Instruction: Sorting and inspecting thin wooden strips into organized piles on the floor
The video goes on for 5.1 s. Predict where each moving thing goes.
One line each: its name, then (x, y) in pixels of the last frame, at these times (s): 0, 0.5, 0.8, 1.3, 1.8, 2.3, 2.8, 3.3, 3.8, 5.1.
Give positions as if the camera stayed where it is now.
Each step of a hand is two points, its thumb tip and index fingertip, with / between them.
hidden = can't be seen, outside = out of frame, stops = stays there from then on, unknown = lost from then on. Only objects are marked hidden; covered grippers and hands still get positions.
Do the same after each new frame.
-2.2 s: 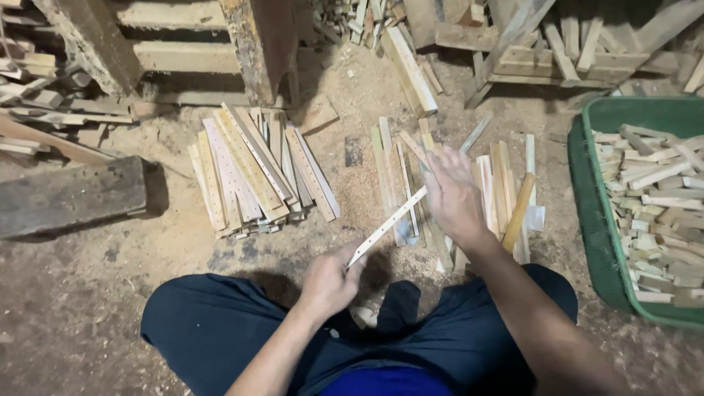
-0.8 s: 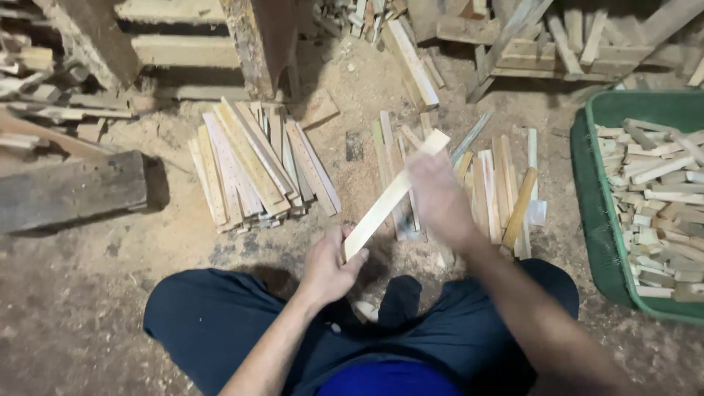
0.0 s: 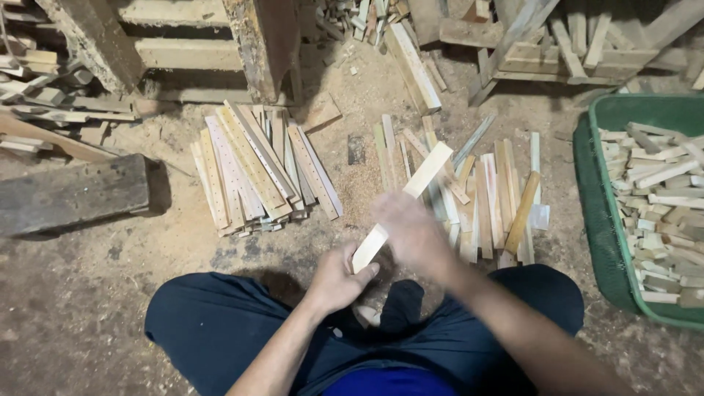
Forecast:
pale wooden strip with drilled holes: (400, 206) (403, 216) (403, 220) (404, 204) (396, 202) (402, 192) (396, 196) (400, 197) (395, 207) (345, 212)
left hand: (377, 270)/(367, 264) (376, 274)/(374, 264) (378, 271)/(381, 257) (364, 260)/(356, 259) (349, 251)/(350, 237) (360, 251)/(360, 239) (361, 253)/(364, 243) (366, 259)/(360, 231) (369, 267)/(365, 257) (332, 227)/(344, 197)
right hand: (388, 216)/(375, 207) (431, 177)/(422, 161) (422, 186)/(415, 171) (436, 173)/(429, 167) (419, 184)/(416, 182) (368, 229)/(362, 207) (383, 218)/(369, 210) (420, 188)/(415, 169) (420, 184)/(415, 166) (424, 190)/(418, 191)

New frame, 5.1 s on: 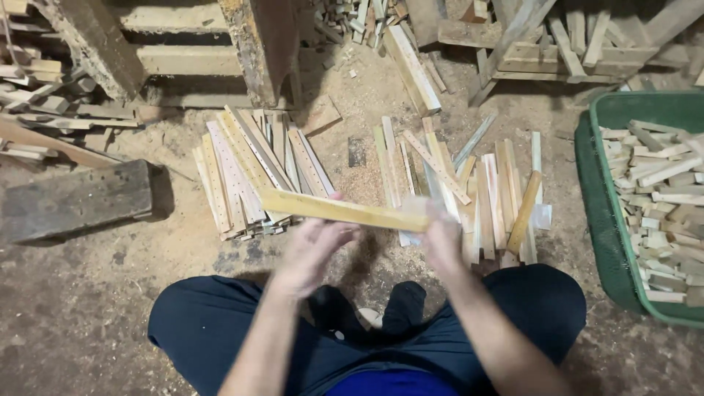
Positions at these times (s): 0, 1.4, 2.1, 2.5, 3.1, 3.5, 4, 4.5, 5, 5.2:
pale wooden strip with drilled holes: (345, 212) (395, 226) (407, 204) (408, 204) (392, 220) (392, 229) (392, 223) (387, 225) (399, 235) (395, 230)
left hand: (332, 227)/(345, 198) (374, 273)/(384, 259) (365, 260)/(366, 241) (369, 258)/(370, 243) (363, 244)/(377, 265) (364, 255)/(378, 274) (367, 263)/(375, 275) (366, 267)/(375, 277) (364, 253)/(393, 270) (364, 250)/(395, 268)
right hand: (424, 191)/(419, 192) (414, 181)/(412, 194) (429, 177)/(424, 172) (407, 193)/(403, 180) (388, 224)/(376, 212) (409, 197)/(408, 199) (416, 174)/(408, 157) (420, 168)/(419, 146) (446, 161)/(457, 135) (430, 175)/(432, 152)

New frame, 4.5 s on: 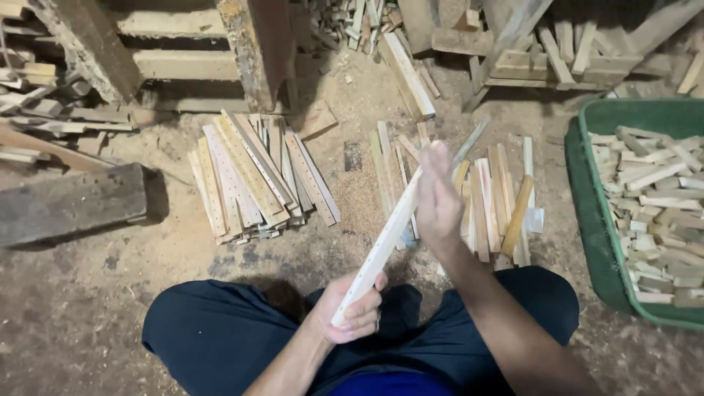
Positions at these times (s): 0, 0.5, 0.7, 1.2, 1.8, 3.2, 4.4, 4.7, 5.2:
pale wooden strip with drilled holes: (389, 233) (401, 243) (397, 239) (396, 236) (396, 225) (401, 220) (401, 237) (398, 238) (394, 231)
left hand: (367, 275)/(376, 285) (366, 261)/(395, 279) (366, 258)/(396, 277) (369, 257)/(401, 274) (362, 240)/(394, 261) (387, 279)/(387, 237) (371, 263)/(382, 290) (370, 260)/(381, 287) (372, 249)/(385, 276)
right hand: (423, 178)/(422, 156) (448, 172)/(459, 146) (433, 184)/(434, 162) (432, 181)/(433, 159) (414, 195)/(413, 170) (410, 199)/(405, 181) (442, 170)/(443, 143) (423, 186)/(419, 167) (414, 182)/(408, 163)

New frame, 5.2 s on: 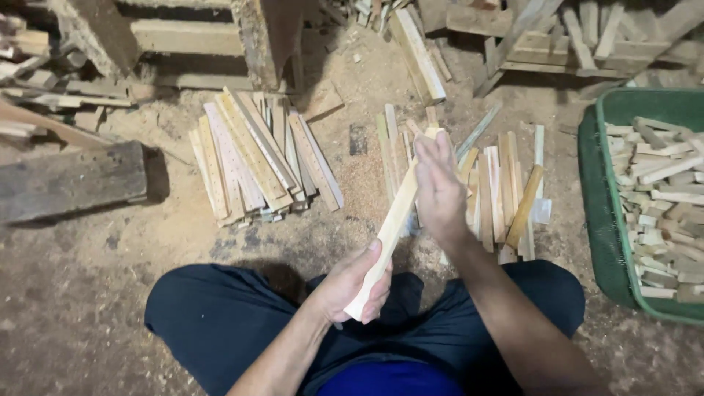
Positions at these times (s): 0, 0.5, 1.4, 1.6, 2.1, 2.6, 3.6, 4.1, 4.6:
pale wooden strip with drilled holes: (395, 223) (384, 207) (396, 229) (376, 242) (329, 172) (396, 190) (382, 211) (388, 222) (404, 217)
small piece of sandpaper: hidden hidden hidden (439, 158) (393, 216) hidden hidden hidden hidden
left hand: (373, 241)/(386, 268) (360, 223)/(369, 276) (375, 281)/(394, 279) (360, 243)/(388, 239) (373, 220)/(368, 221) (379, 248)/(386, 238) (362, 226)/(371, 264) (368, 243)/(382, 259) (381, 272)/(387, 236)
right hand: (416, 173)/(410, 153) (369, 233)/(358, 219) (450, 166)/(449, 143) (457, 156)/(445, 150) (401, 210)/(391, 210) (383, 207)/(379, 183) (380, 213)/(373, 191) (388, 215)/(385, 191) (425, 182)/(419, 166)

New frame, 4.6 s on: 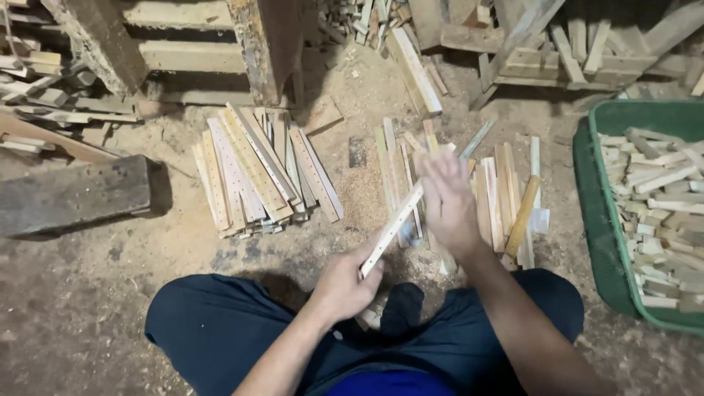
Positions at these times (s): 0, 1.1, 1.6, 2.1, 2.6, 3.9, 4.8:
pale wooden strip with drilled holes: (399, 218) (398, 195) (395, 208) (383, 198) (317, 214) (381, 233) (394, 226)
small piece of sandpaper: hidden (374, 209) (384, 206) (393, 203) (402, 200) hidden hidden
left hand: (378, 273)/(384, 237) (377, 255)/(379, 246) (375, 243)/(376, 270) (364, 231)/(384, 240) (351, 193)/(350, 180) (375, 284)/(376, 264) (378, 267)/(384, 262)
right hand: (419, 183)/(413, 167) (381, 224)/(371, 205) (395, 198)/(384, 182) (428, 152)/(421, 133) (415, 180)/(408, 175) (395, 218)/(382, 205) (415, 192)/(407, 173)

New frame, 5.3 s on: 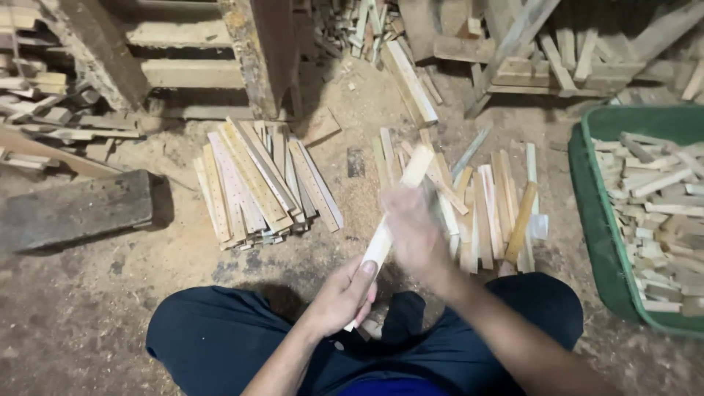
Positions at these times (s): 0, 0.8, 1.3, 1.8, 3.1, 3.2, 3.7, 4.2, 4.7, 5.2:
pale wooden strip with drilled holes: (386, 234) (385, 234) (407, 235) (409, 228) (293, 231) (305, 236) (373, 232) (380, 234) (388, 220) (385, 215)
small piece of sandpaper: hidden hidden hidden hidden (384, 220) (387, 219) (435, 183) hidden hidden hidden
left hand: (369, 264)/(378, 281) (363, 256)/(386, 269) (381, 261)/(385, 289) (380, 254)/(387, 281) (343, 211)/(338, 206) (349, 213)/(346, 210) (325, 262)/(338, 242) (368, 266)/(376, 270) (361, 272)/(367, 245) (368, 265)/(360, 251)
right hand: (393, 213)/(385, 191) (406, 206)/(403, 181) (436, 186)/(445, 160) (444, 175)/(456, 146) (403, 206)/(394, 198) (400, 202)/(391, 197) (447, 172)/(444, 174) (405, 204)/(404, 181) (410, 194)/(402, 176) (397, 209)/(388, 191)

